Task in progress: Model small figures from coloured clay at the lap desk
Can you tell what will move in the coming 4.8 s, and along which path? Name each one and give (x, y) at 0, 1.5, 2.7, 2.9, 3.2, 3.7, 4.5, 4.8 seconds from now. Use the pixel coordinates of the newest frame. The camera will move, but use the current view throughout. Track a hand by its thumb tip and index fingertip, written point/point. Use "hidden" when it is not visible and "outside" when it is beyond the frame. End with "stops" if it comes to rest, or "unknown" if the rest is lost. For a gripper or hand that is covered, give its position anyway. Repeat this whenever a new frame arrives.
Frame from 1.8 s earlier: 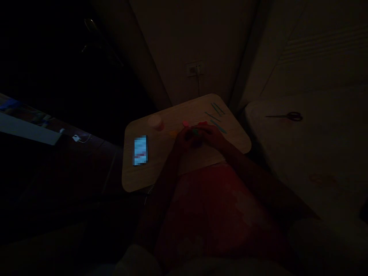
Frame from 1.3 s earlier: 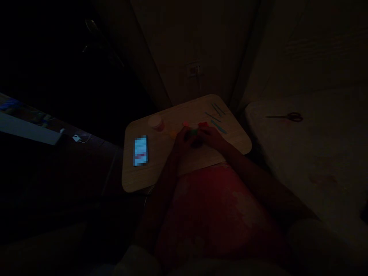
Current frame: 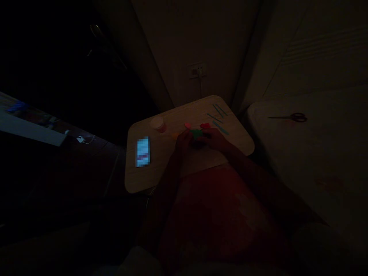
left hand: (193, 131)/(193, 136) (197, 133)/(194, 135) (201, 136)/(194, 140) (200, 136)/(194, 140) (202, 140)/(196, 141) (198, 136)/(193, 141) stops
right hand: (196, 139)/(200, 140) (197, 136)/(198, 137) (199, 136)/(200, 139) (197, 136)/(200, 140) (198, 135)/(201, 141) (201, 131)/(202, 140) (199, 134)/(202, 141) (198, 133)/(201, 139)

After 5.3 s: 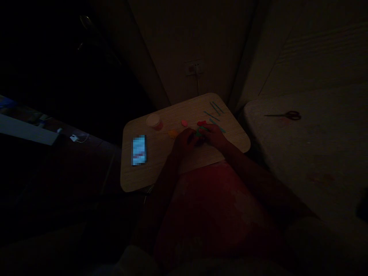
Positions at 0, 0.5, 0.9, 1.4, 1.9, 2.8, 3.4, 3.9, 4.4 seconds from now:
green clay piece: (200, 133) (199, 127) (196, 133) (197, 132) (194, 134) (196, 132) (190, 139) hidden hidden
left hand: (198, 136)/(197, 135) (195, 133)/(198, 131) (195, 134)/(196, 133) (196, 135)/(193, 134) (199, 137)/(195, 129) (195, 134)/(192, 137) (190, 136)/(188, 142) (191, 135)/(189, 145) (192, 139)/(188, 148)
right hand: (198, 129)/(199, 135) (201, 125)/(200, 133) (196, 128)/(196, 131) (195, 135)/(195, 129) (196, 137)/(198, 133) (199, 134)/(197, 130) (187, 141)/(191, 140) (188, 142)/(195, 144) (190, 142)/(197, 145)

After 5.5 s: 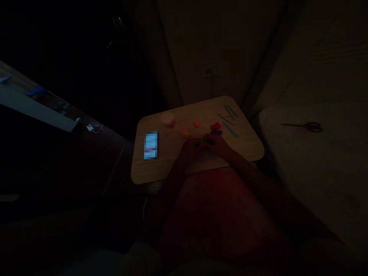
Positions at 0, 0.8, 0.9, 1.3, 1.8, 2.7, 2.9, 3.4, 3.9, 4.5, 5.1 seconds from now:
left hand: (206, 144)/(201, 149) (209, 145)/(203, 143) (210, 147)/(202, 145) (207, 141)/(201, 148) (201, 138)/(202, 147) (206, 140)/(200, 146) (209, 144)/(200, 146) (209, 147)/(202, 145) (207, 145)/(205, 140) (205, 144)/(206, 138) (203, 140)/(202, 144)

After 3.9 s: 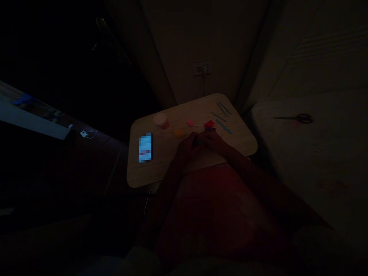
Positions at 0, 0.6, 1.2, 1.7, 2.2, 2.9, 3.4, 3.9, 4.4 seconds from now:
left hand: (202, 144)/(199, 139) (200, 143)/(200, 137) (198, 139)/(196, 143) (199, 141)/(199, 147) (201, 141)/(194, 145) (200, 144)/(198, 148) (204, 146)/(198, 144) (197, 136)/(196, 144) (195, 139)/(198, 138)

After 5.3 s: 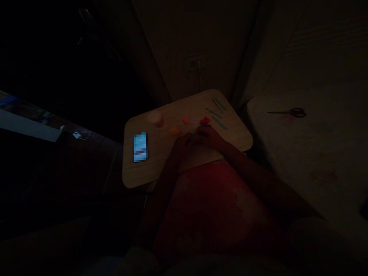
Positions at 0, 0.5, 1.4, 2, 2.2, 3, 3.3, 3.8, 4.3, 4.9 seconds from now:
left hand: (196, 139)/(194, 142) (198, 140)/(193, 143) (194, 136)/(196, 135) (198, 140)/(196, 142) (197, 141)/(195, 146) (197, 140)/(194, 145) (195, 137)/(194, 146) (197, 138)/(192, 142) (192, 133)/(191, 141) (194, 133)/(190, 140)

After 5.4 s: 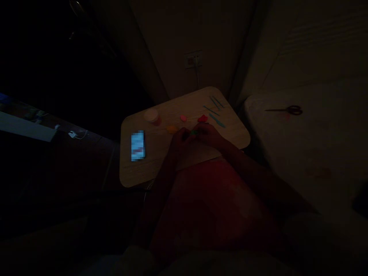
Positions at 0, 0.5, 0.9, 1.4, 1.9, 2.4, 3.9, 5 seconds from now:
green clay piece: (193, 133) (193, 135) (193, 133) (193, 133) (192, 133) (190, 135) (179, 129) hidden
left hand: (195, 135)/(189, 137) (195, 138)/(188, 139) (197, 138)/(196, 129) (193, 137)/(194, 130) (193, 138)/(193, 128) (196, 138)/(190, 134) (181, 130)/(186, 131) (193, 136)/(194, 131)
right hand: (193, 137)/(194, 135) (190, 137)/(194, 136) (193, 132)/(194, 136) (190, 135)/(191, 139) (191, 137)/(189, 137) (191, 132)/(193, 138) (196, 124)/(194, 131) (182, 117)/(182, 114)

